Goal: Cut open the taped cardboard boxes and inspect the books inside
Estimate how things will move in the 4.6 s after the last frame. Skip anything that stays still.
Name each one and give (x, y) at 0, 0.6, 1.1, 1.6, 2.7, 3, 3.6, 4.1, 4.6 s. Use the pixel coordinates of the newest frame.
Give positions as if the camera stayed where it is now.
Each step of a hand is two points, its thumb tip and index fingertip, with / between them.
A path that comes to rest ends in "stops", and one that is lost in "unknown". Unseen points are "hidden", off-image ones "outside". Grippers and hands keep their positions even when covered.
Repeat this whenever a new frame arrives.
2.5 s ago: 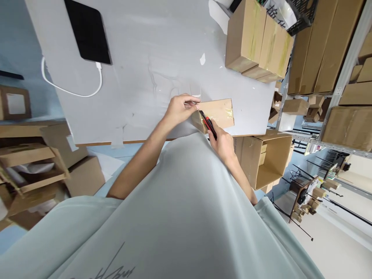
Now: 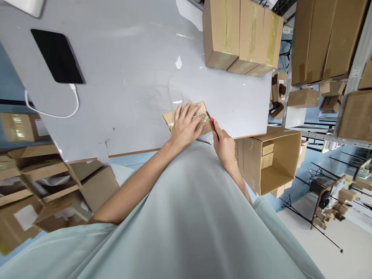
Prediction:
small taped cardboard box: (188, 120) (189, 120) (189, 121) (189, 121) (191, 121) (190, 121) (186, 126) (172, 131) (193, 122)
red and black utility knife: (213, 126) (212, 126) (215, 129) (211, 123) (217, 130) (216, 130) (220, 117) (201, 116) (219, 120)
left hand: (204, 123)/(206, 117) (206, 123)/(208, 116) (207, 123)/(209, 115) (207, 124)/(209, 114) (207, 124)/(209, 118) (206, 124)/(208, 118) (177, 127)/(171, 114) (137, 137)/(133, 135) (169, 121)/(171, 118)
right hand: (216, 134)/(214, 119) (216, 140)/(214, 120) (217, 143)/(216, 124) (214, 137)/(213, 119) (221, 145)/(218, 127) (219, 140)/(219, 124) (215, 119)/(215, 123) (198, 121)/(202, 125) (217, 124)/(215, 122)

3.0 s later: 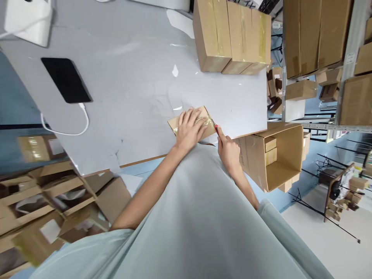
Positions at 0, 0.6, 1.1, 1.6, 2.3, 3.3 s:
small taped cardboard box: (191, 125) (188, 129) (175, 136) (194, 125) stops
red and black utility knife: (217, 130) (219, 118) (201, 118) (219, 121) (189, 130) (185, 131)
left hand: (207, 126)/(207, 120) (180, 131)/(173, 120) (143, 145)/(139, 143) (171, 127)/(173, 124) (178, 137)/(176, 124) (177, 135)/(175, 123)
right hand: (220, 140)/(218, 124) (215, 120)/(215, 123) (198, 123)/(202, 127) (217, 125)/(215, 122) (192, 134)/(186, 126) (193, 133)/(180, 128)

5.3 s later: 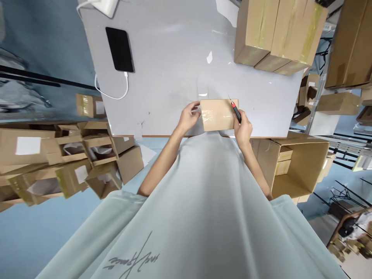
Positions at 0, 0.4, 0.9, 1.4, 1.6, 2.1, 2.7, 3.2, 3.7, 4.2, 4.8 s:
red and black utility knife: (236, 111) (237, 115) (206, 125) (200, 125) (199, 127) (201, 134) (246, 128) (244, 120) (240, 117) (242, 131) (250, 119)
left hand: (201, 112)/(202, 103) (204, 105)/(205, 100) (205, 106)/(206, 101) (204, 107)/(206, 103) (203, 107)/(207, 104) (203, 106)/(206, 102) (231, 120)/(232, 116) (232, 119)/(233, 117) (232, 119)/(234, 117) (233, 119)/(235, 117) (207, 121)/(192, 107)
right hand: (237, 115)/(236, 110) (235, 121)/(235, 116) (209, 133)/(213, 120) (202, 134)/(211, 121) (202, 138)/(211, 125) (207, 145)/(210, 132) (242, 137)/(246, 125) (239, 129)/(242, 117) (236, 129)/(241, 116) (240, 139)/(245, 129) (248, 123)/(249, 123)

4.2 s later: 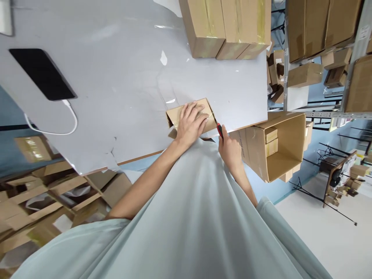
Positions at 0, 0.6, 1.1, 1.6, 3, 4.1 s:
small taped cardboard box: (191, 118) (193, 121) (181, 125) (167, 127) (183, 120) (185, 121)
red and black utility knife: (220, 130) (228, 113) (229, 117) stops
left hand: (208, 120)/(210, 116) (182, 129)/(161, 118) (167, 129)/(157, 123) unknown
right hand: (221, 138)/(224, 126) (228, 117)/(228, 116) (212, 113)/(211, 112) (193, 118)/(190, 116) (204, 122)/(207, 115) (196, 110)/(190, 104)

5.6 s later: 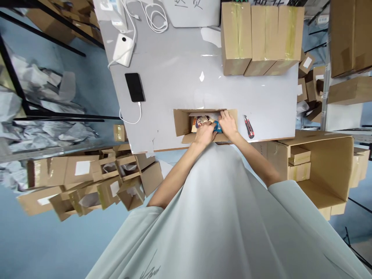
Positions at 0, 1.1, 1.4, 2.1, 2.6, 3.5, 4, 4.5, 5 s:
small taped cardboard box: (206, 126) (199, 120) (202, 115) (204, 125) stops
blue children's book: (206, 125) (202, 119) (204, 113) (157, 108) (162, 111) (171, 95) (189, 121) (178, 134) (179, 133)
left hand: (215, 132)/(218, 127) (207, 125)/(210, 122) (203, 121)/(204, 118) (154, 111)/(152, 112) (130, 83)/(147, 95) (183, 119)/(184, 111) (187, 139)/(184, 121) (174, 137)/(187, 135) (173, 137)/(183, 134)
right hand: (221, 119)/(216, 119) (218, 112)/(216, 115) (219, 106)/(219, 110) (212, 130)/(208, 127) (206, 124)/(211, 120) (183, 126)/(194, 105) (211, 122)/(209, 119) (205, 131)/(203, 127) (206, 139)/(217, 129)

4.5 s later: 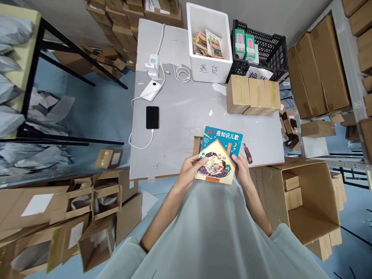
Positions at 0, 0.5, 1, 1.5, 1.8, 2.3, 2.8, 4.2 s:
blue children's book: (219, 156) (215, 155) (223, 153) (233, 154) (228, 154) (227, 158) (223, 145) (231, 144)
left hand: (210, 158)/(211, 158) (205, 159)/(206, 157) (216, 157)/(215, 155) (238, 163)/(229, 152) (225, 158)/(220, 160) (219, 157)/(217, 150) (226, 152)/(219, 147) (231, 154)/(227, 151)
right hand: (231, 154)/(224, 152) (227, 161)/(232, 154) (232, 160)/(229, 153) (235, 164)/(233, 160) (226, 177)/(224, 167) (241, 169)/(237, 164) (235, 156)/(236, 144) (237, 160)/(235, 143)

